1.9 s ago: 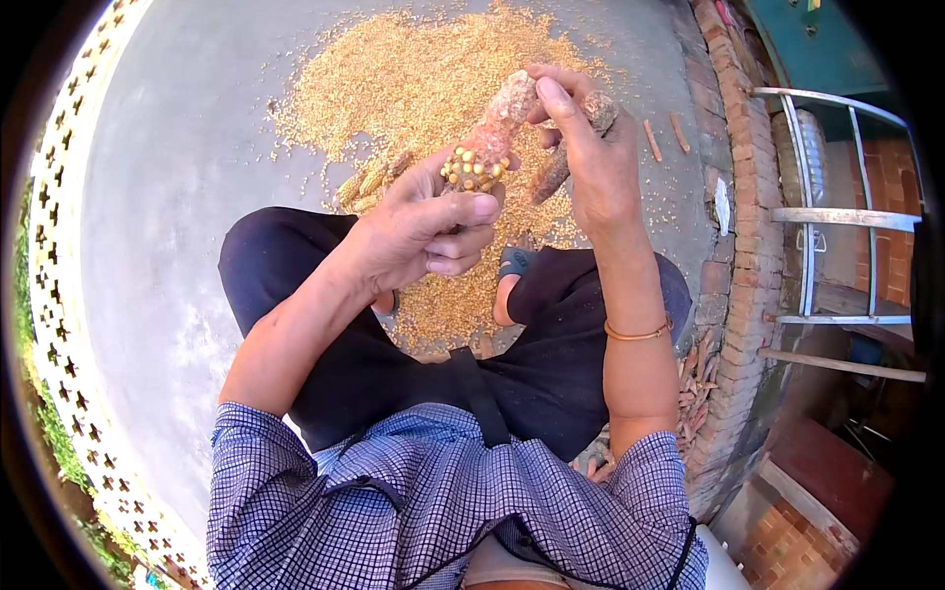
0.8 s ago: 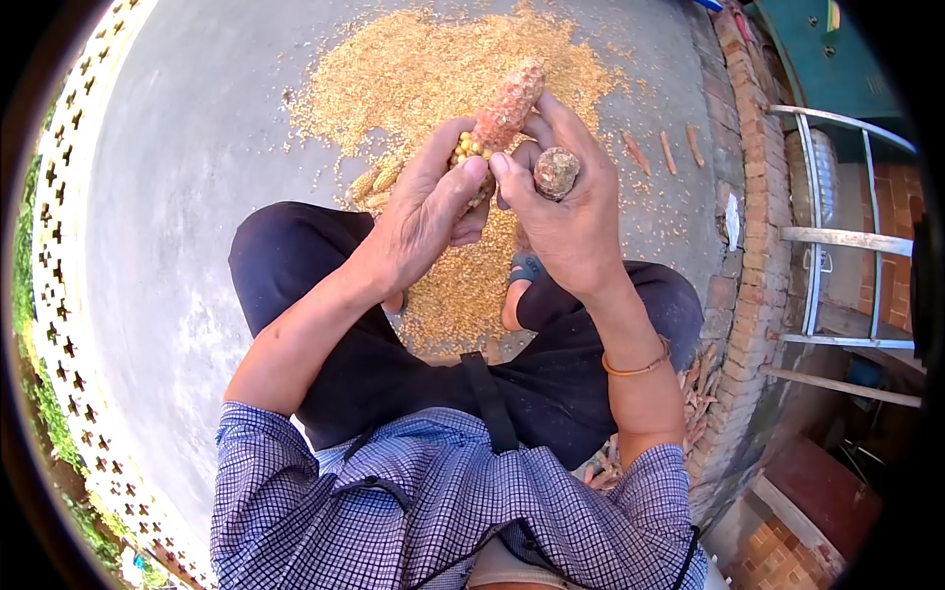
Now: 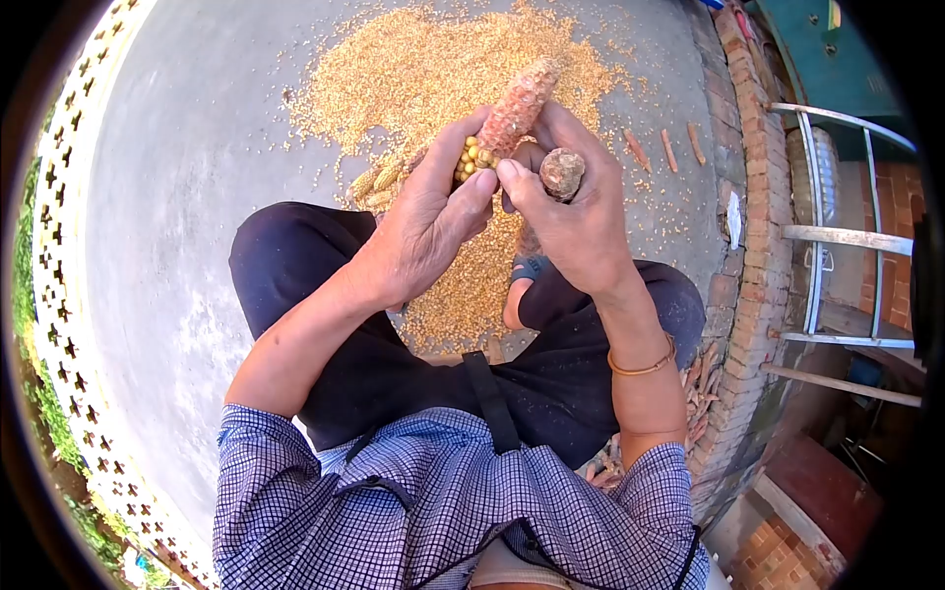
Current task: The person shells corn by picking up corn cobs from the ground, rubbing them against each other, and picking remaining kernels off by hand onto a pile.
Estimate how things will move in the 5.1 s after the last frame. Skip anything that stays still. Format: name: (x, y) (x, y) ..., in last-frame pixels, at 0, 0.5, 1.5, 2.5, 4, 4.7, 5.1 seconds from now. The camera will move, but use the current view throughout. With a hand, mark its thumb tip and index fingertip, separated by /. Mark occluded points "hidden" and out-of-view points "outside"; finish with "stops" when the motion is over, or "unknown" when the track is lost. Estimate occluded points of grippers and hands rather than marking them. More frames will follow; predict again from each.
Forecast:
partly shelled corn cob with yellow kernels: (499, 139) (504, 144) (488, 148) (488, 150) (508, 212) (510, 210) (502, 171)
bare corn cob: (558, 178) (564, 165) (556, 178) (579, 187) (585, 206) stops
left hand: (494, 174)/(494, 120) (488, 170)/(503, 134) (462, 146)/(498, 154) (446, 131)/(486, 192) (496, 188)/(528, 183) (496, 183)/(536, 192) (488, 162)/(527, 152)
right hand: (503, 163)/(501, 114) (528, 159)/(528, 104) (500, 162)/(533, 80) (522, 157)/(556, 69) (513, 169)/(532, 136) (514, 164)/(534, 150) (526, 146)/(551, 107)

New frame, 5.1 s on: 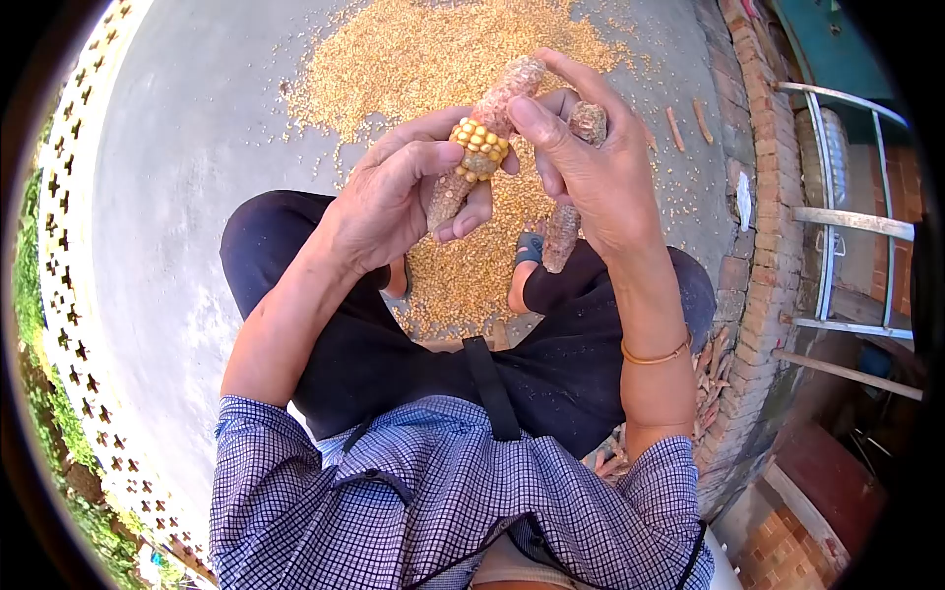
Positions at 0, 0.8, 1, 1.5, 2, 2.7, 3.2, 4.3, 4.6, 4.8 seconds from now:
partly shelled corn cob with yellow kernels: (481, 143) (474, 123) (480, 128) (475, 114) (465, 115) (467, 112) (474, 112) (487, 127) (471, 123) (476, 123)
bare corn cob: (574, 180) (543, 142) (548, 146) (554, 147) (528, 153) (547, 151) (539, 161) (550, 157) (570, 172) (561, 166)
left hand: (460, 133)/(509, 123) (455, 114)/(495, 107) (461, 112)/(501, 106) (480, 136)/(504, 109) (467, 137)/(476, 96) (473, 150)/(476, 91) (473, 158)/(469, 84) (480, 166)/(482, 92) (449, 136)/(496, 102) (449, 138)/(498, 114)
right hand: (503, 114)/(535, 76) (474, 109)/(504, 72) (485, 99)/(509, 69) (484, 120)/(523, 44) (480, 132)/(495, 41) (478, 130)/(521, 31) (480, 136)/(517, 45) (500, 125)/(530, 58) (511, 113)/(535, 50) (486, 124)/(527, 51)

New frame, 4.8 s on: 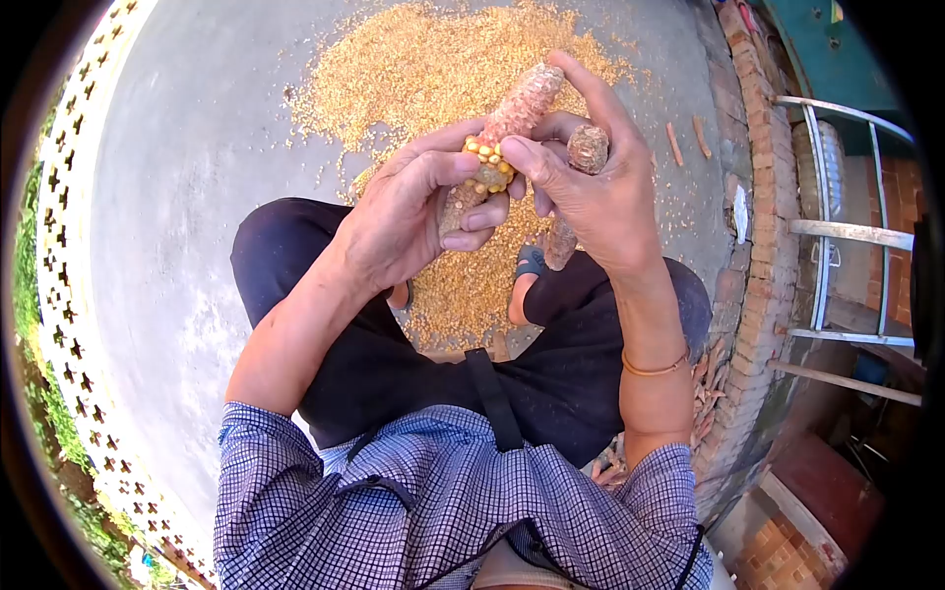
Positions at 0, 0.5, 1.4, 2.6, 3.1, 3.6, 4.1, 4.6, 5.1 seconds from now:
partly shelled corn cob with yellow kernels: (496, 145) (495, 152) (498, 162) (502, 182) (498, 166) (497, 174) (491, 176) (489, 180) (498, 175)
bare corn cob: (576, 189) (547, 173) (574, 162) (569, 179) (609, 169) (576, 184) (573, 189) (569, 184) (582, 173)
left hand: (470, 158)/(516, 136) (482, 154)/(515, 137) (476, 145)/(522, 152) (484, 150)/(523, 180) (501, 171)/(525, 130) (512, 206)/(518, 147) (512, 207)/(517, 140) (507, 207)/(514, 134) (505, 206)/(511, 132)
right hand: (507, 146)/(546, 74) (504, 160)/(538, 82) (515, 154)/(532, 75) (530, 176)/(531, 127) (538, 156)/(536, 111) (523, 173)/(504, 134) (519, 170)/(509, 135) (518, 167)/(499, 138) (516, 171)/(515, 127)

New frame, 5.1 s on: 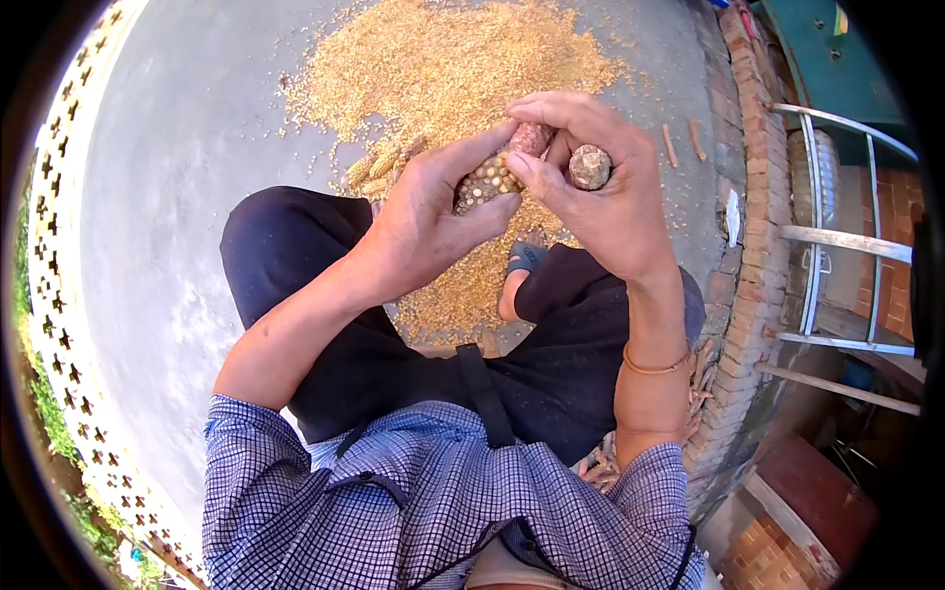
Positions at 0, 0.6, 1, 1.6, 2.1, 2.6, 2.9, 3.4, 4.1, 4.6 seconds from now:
partly shelled corn cob with yellow kernels: (502, 168) (516, 163) (517, 165) (520, 127) (515, 141) (506, 155) (511, 150) (517, 144) (499, 138) (493, 152)
bare corn cob: (588, 170) (619, 186) (610, 197) (609, 192) (602, 186) (602, 178) (600, 179) (608, 183) (580, 179) (589, 181)
left hand: (508, 200)/(515, 126) (501, 158)/(535, 145) (474, 125)/(528, 187) (469, 128)/(509, 144) (481, 162)/(498, 149) (461, 180)/(500, 162) (457, 167)/(488, 149) (453, 181)/(501, 149) (461, 167)/(490, 128) (439, 184)/(481, 140)
right hand: (521, 164)/(523, 120) (588, 98)/(584, 77) (581, 107)/(577, 103) (594, 102)/(574, 80) (566, 118)/(565, 93) (542, 142)/(541, 115) (547, 138)/(546, 111) (579, 124)/(572, 95) (575, 132)/(566, 68) (559, 146)/(550, 87)

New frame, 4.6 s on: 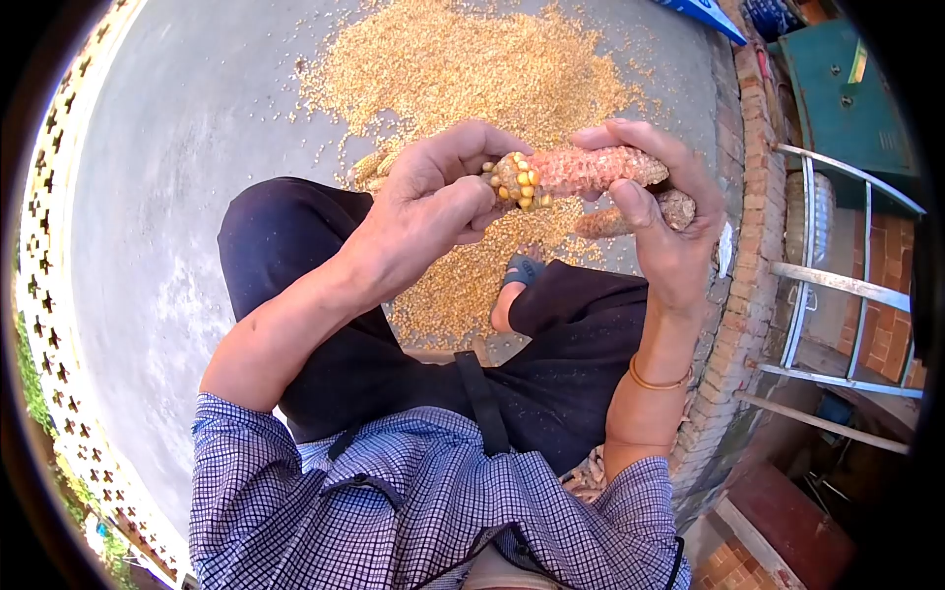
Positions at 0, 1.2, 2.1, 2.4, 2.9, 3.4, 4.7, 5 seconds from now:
bare corn cob: (635, 217) (636, 218) (634, 217) (639, 220) (641, 214) (631, 207) (610, 212) (613, 206)
left hand: (487, 197)/(530, 159) (503, 197)/(547, 163) (486, 200)/(542, 165) (478, 195)/(532, 166) (500, 199)/(549, 156) (516, 192)/(546, 133) (505, 192)/(527, 136) (512, 190)/(539, 146)
right hand: (612, 180)/(613, 124) (609, 185)/(615, 117) (617, 189)/(620, 119) (597, 193)/(605, 129) (610, 156)/(638, 87) (559, 181)/(590, 102) (569, 162)/(586, 99) (552, 175)/(577, 108)

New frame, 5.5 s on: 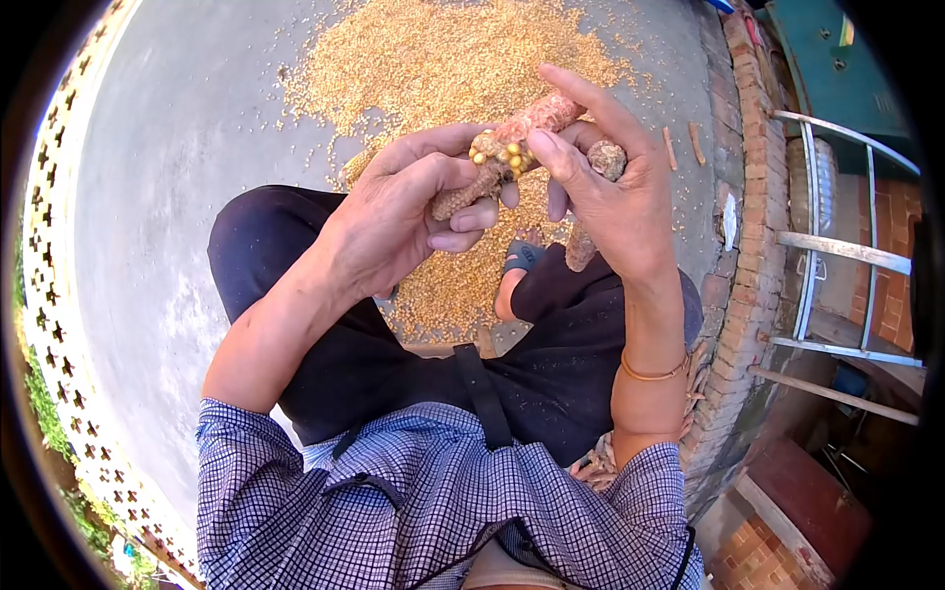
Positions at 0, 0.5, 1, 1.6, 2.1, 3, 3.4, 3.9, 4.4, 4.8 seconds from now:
partly shelled corn cob with yellow kernels: (505, 147) (506, 151) (508, 142) (513, 152) (512, 161) (525, 180) (542, 152) (538, 146) (545, 143) (731, 226)
bare corn cob: (594, 199) (571, 175) (590, 201) (594, 200) (586, 201) (600, 209) (619, 204) (630, 199) (633, 204) (773, 250)
left hand: (470, 170)/(513, 131) (471, 176)/(509, 131) (458, 150)/(512, 144) (468, 148)/(512, 142) (466, 166)/(517, 157) (481, 222)/(539, 188) (473, 187)/(530, 151) (450, 135)/(505, 128) (453, 130)/(491, 143) (287, 58)/(339, 27)
right hand: (527, 149)/(542, 85) (527, 152)/(546, 82) (540, 128)/(582, 54) (536, 138)/(572, 59) (523, 155)/(552, 66) (532, 166)/(551, 66) (586, 120)/(596, 69) (594, 112)/(605, 106) (616, 102)/(611, 107) (758, 230)/(766, 235)

